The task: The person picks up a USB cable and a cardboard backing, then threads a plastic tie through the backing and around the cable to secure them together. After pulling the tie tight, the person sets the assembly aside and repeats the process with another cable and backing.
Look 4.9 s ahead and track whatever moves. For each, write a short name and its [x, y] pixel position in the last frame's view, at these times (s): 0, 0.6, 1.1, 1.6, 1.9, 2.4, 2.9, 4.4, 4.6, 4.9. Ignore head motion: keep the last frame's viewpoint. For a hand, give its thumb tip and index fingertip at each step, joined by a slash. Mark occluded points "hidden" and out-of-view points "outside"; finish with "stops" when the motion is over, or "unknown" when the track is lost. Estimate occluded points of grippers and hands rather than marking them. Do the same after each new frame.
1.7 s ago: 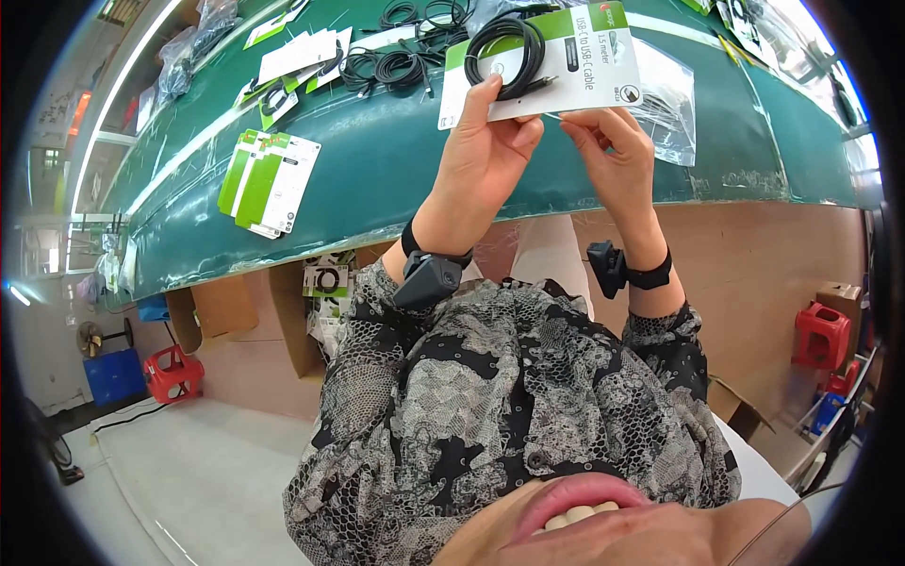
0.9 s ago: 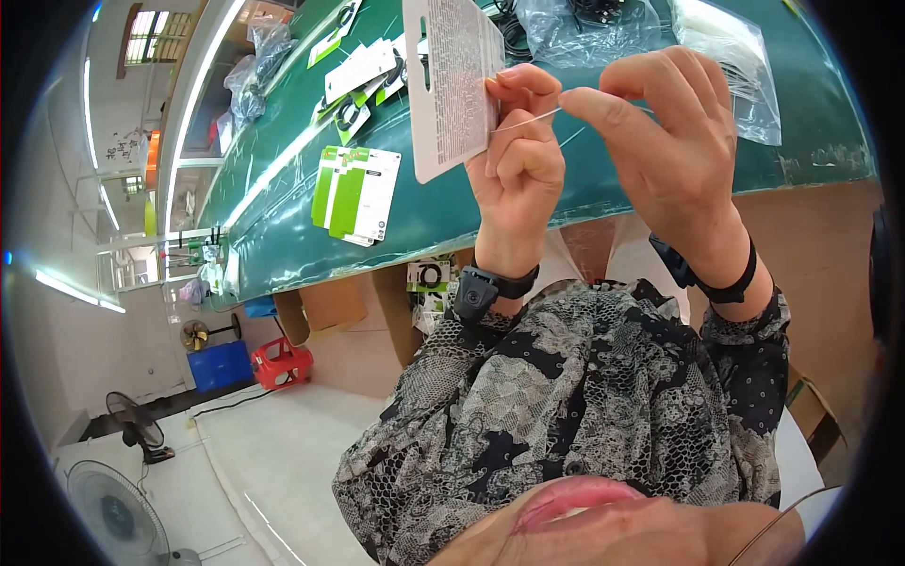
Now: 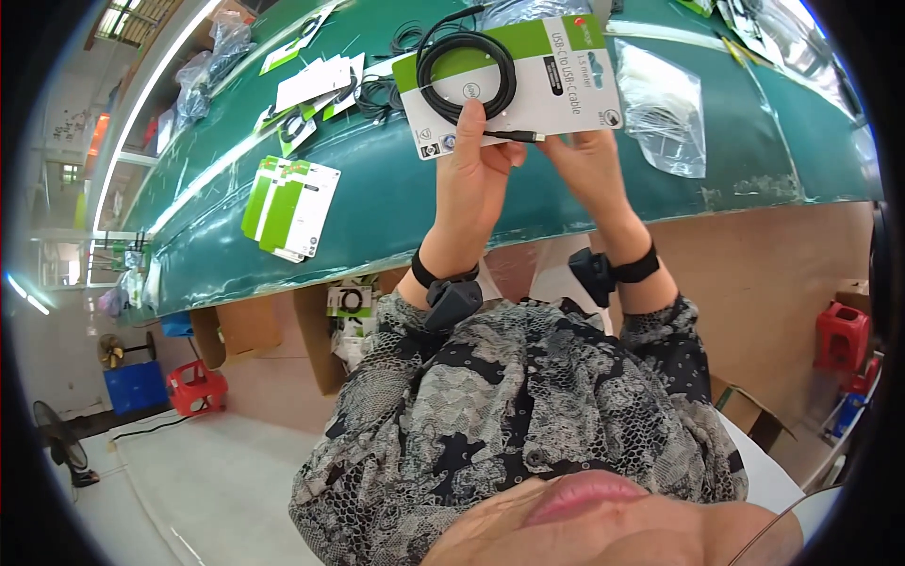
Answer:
green and white cardboard backing: [509, 82] [493, 92] [475, 95] [496, 101] [504, 103] [504, 92] [525, 100] [614, 215] [617, 215] [612, 224]
coiled black USB cable: [465, 76] [470, 83] [472, 87] [482, 92] [492, 97] [504, 92] [528, 101] hidden hidden hidden
white plastic zip tie: [499, 133] [503, 136] [489, 134] [502, 144] [509, 141] [521, 125] [534, 131] hidden hidden hidden
left hand: [468, 106]/[491, 92] [480, 109]/[473, 88] [481, 112]/[453, 91] [487, 117]/[471, 95] [497, 124]/[479, 99] [510, 130]/[493, 105] [525, 140]/[504, 110] [569, 209]/[587, 194] stops
right hand: [536, 130]/[534, 105] [544, 146]/[547, 127] [506, 150]/[492, 139] [522, 142]/[511, 135] [528, 149]/[520, 140] [536, 137]/[538, 134] [548, 152]/[550, 148] [573, 241]/[559, 182] [575, 237]/[560, 177] [566, 227]/[555, 179]

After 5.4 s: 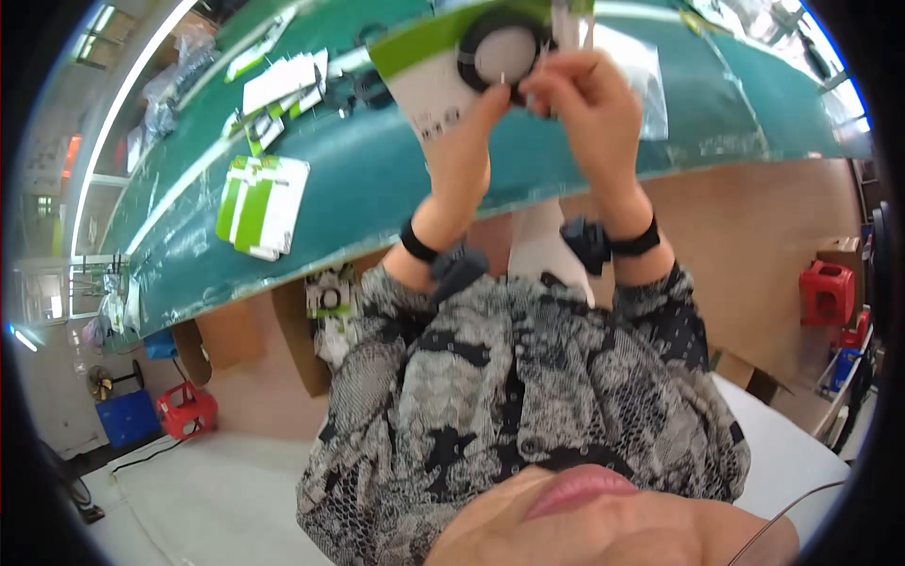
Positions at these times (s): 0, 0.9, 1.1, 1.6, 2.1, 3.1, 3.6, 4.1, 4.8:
coiled black USB cable: [505, 54] [496, 67] [492, 68] [494, 70] [497, 75] [504, 69] [506, 86] [491, 81] [482, 78]
white plastic zip tie: [508, 85] [504, 91] [501, 92] [502, 91] [501, 97] [503, 89] [504, 106] [497, 100] [496, 121]
left hand: [502, 105]/[490, 81] [495, 99]/[471, 74] [493, 99]/[470, 74] [492, 100]/[462, 73] [494, 105]/[468, 79] [499, 112]/[478, 91] [501, 111]/[481, 86] [487, 105]/[467, 83] [473, 105]/[471, 89]
right hand: [545, 86]/[542, 84] [526, 93]/[523, 84] [523, 96]/[522, 87] [523, 99]/[522, 89] [521, 101]/[520, 92] [527, 92]/[522, 89] [522, 110]/[515, 99] [517, 105]/[516, 92] [531, 109]/[528, 96]

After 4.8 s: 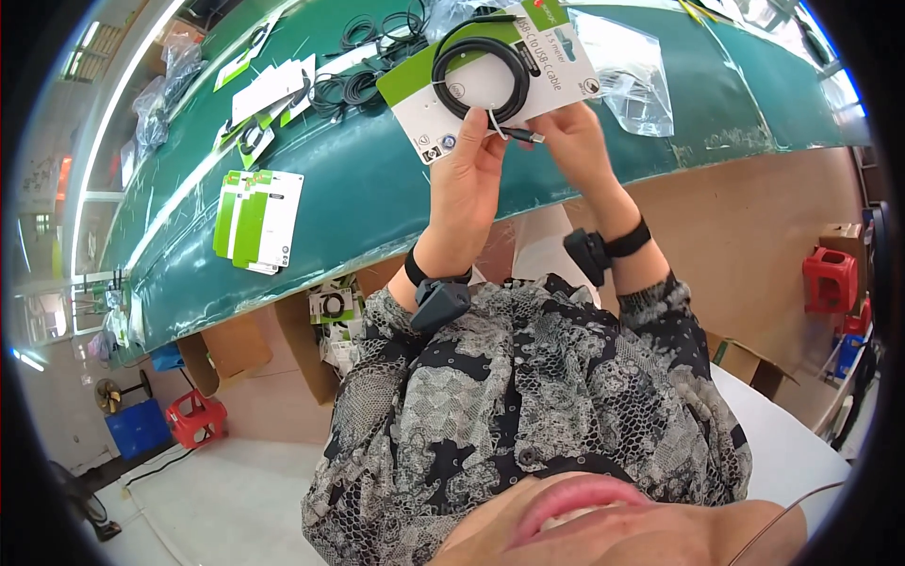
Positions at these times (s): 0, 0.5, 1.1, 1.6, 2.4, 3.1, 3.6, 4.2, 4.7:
green and white cardboard backing: [491, 78] [498, 88] [490, 89] [508, 98] [498, 149] [507, 153] [497, 132] [498, 132] [497, 155]
coiled black USB cable: [481, 79] [497, 89] [488, 89] [498, 97] [502, 159] [528, 161] [523, 137] [517, 131] [518, 154]
white plastic zip tie: [496, 123] [508, 132] [502, 125] [508, 133] [537, 152] [529, 126] [523, 109] [516, 104] [517, 129]
left hand: [472, 110]/[468, 91] [493, 122]/[478, 100] [491, 124]/[477, 99] [491, 123]/[486, 101] [449, 145]/[476, 147] [492, 159]/[506, 153] [491, 157]/[499, 143] [486, 151]/[489, 137] [486, 155]/[481, 140]
right hand: [535, 109]/[530, 94] [518, 112]/[513, 97] [525, 121]/[516, 114] [516, 117]/[516, 94] [534, 91]/[513, 92] [538, 142]/[528, 112] [530, 167]/[521, 145] [522, 186]/[513, 163] [534, 186]/[518, 163]

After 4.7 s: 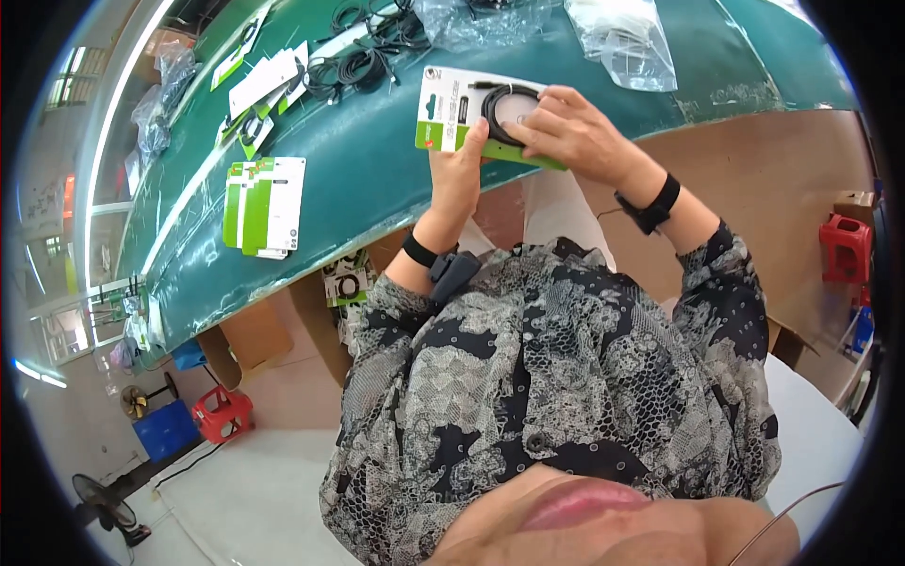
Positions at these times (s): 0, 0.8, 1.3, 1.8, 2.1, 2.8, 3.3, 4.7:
green and white cardboard backing: [492, 117] [489, 112] [479, 93] [505, 105] [511, 85] [512, 73] [527, 62] [503, 58]
coiled black USB cable: [513, 115] [513, 105] [495, 91] [521, 103] [527, 83] [526, 68] [530, 51] [519, 49]
white plastic zip tie: [511, 89] [504, 81] [481, 68] [511, 81] [515, 60] [512, 43] [518, 35] [497, 28]
white plastic zip tie: hidden hidden hidden hidden hidden [634, 97] [550, 99] [518, 101]
left hand: [481, 119]/[475, 105] [486, 124]/[478, 106] [464, 104]/[453, 88] [488, 113]/[486, 110] [492, 119]/[491, 117] [487, 85]/[485, 78] [483, 66]/[499, 64] [487, 72]/[485, 57]
right hand: [533, 146]/[513, 123] [541, 130]/[511, 113] [636, 70]/[633, 59] [628, 55]/[626, 54] [634, 47]/[633, 44] [642, 72]/[635, 65] [565, 106]/[559, 100] [565, 104]/[558, 87]

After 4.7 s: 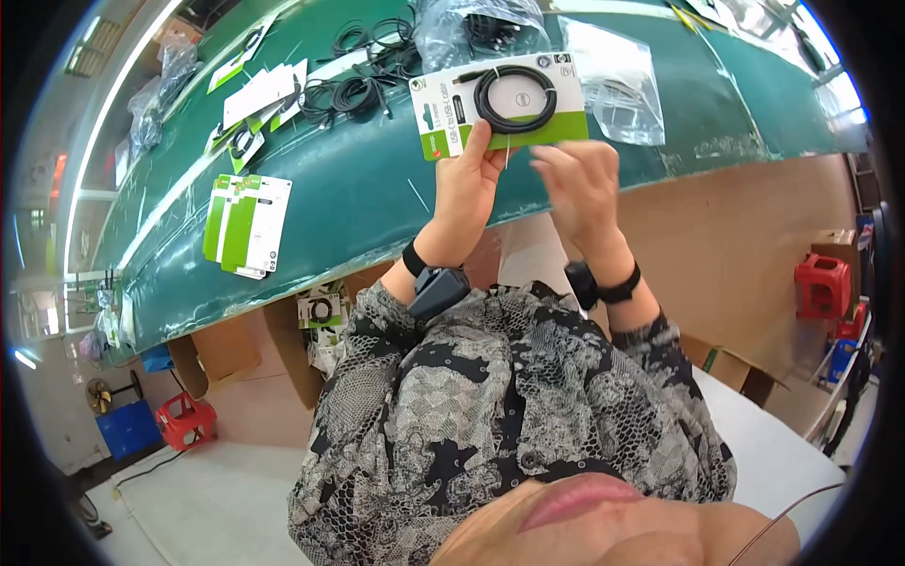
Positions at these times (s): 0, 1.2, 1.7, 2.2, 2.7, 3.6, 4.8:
green and white cardboard backing: [498, 105] [541, 183] [562, 221] [554, 206] [544, 207] [577, 252] [514, 171]
coiled black USB cable: [515, 98] hidden hidden hidden hidden hidden [563, 152]
white plastic zip tie: [496, 74] [537, 82] [597, 189] [564, 119] [551, 113] [615, 171] [536, 78]
white plastic zip tie: [508, 150] hidden hidden [514, 129] [505, 125] [539, 157] [541, 200]
left hand: [481, 119]/[480, 101] [509, 178]/[508, 149] [526, 221]/[550, 207] [522, 205]/[534, 178] [513, 204]/[519, 180] [543, 242]/[559, 222] [511, 188]/[518, 161]
right hand: [554, 158]/[549, 141] [533, 183]/[539, 167] [561, 191]/[553, 159] [550, 212]/[525, 180] [534, 237]/[508, 215] [552, 228]/[529, 217] [570, 195]/[559, 191]

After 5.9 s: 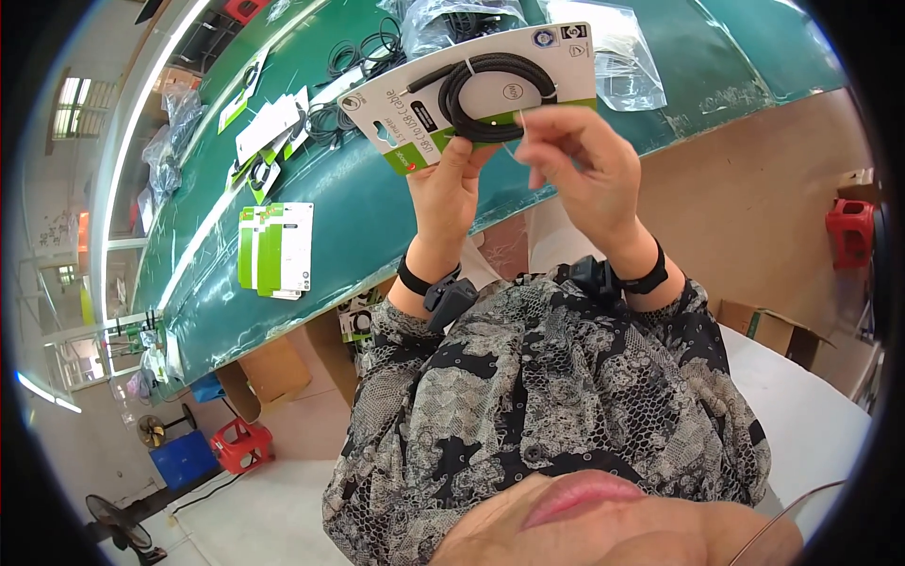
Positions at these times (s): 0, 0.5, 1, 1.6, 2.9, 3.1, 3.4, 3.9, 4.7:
green and white cardboard backing: [474, 93] [462, 93] [460, 95] [459, 100] [461, 116] [467, 116] [469, 121] [470, 121] [540, 207]
white plastic zip tie: [468, 67] [450, 65] [451, 66] [467, 64] [496, 74] [501, 77] [504, 84] [502, 86] [532, 149]
white plastic zip tie: [523, 127] [495, 159] [490, 173] [493, 166] [489, 142] [491, 144] [494, 143] [490, 134] [493, 170]
left hand: [459, 140]/[449, 107] [445, 142]/[439, 111] [438, 144]/[432, 112] [448, 144]/[436, 110] [471, 147]/[446, 125] [475, 151]/[452, 131] [474, 155]/[453, 133] [472, 155]/[453, 132] [501, 207]/[498, 200]
right hand: [528, 145]/[528, 129] [519, 170]/[512, 165] [505, 201]/[497, 198] [506, 192]/[503, 182] [513, 147]/[508, 138] [515, 145]/[511, 137] [519, 144]/[512, 135] [519, 136]/[516, 128] [524, 202]/[523, 164]

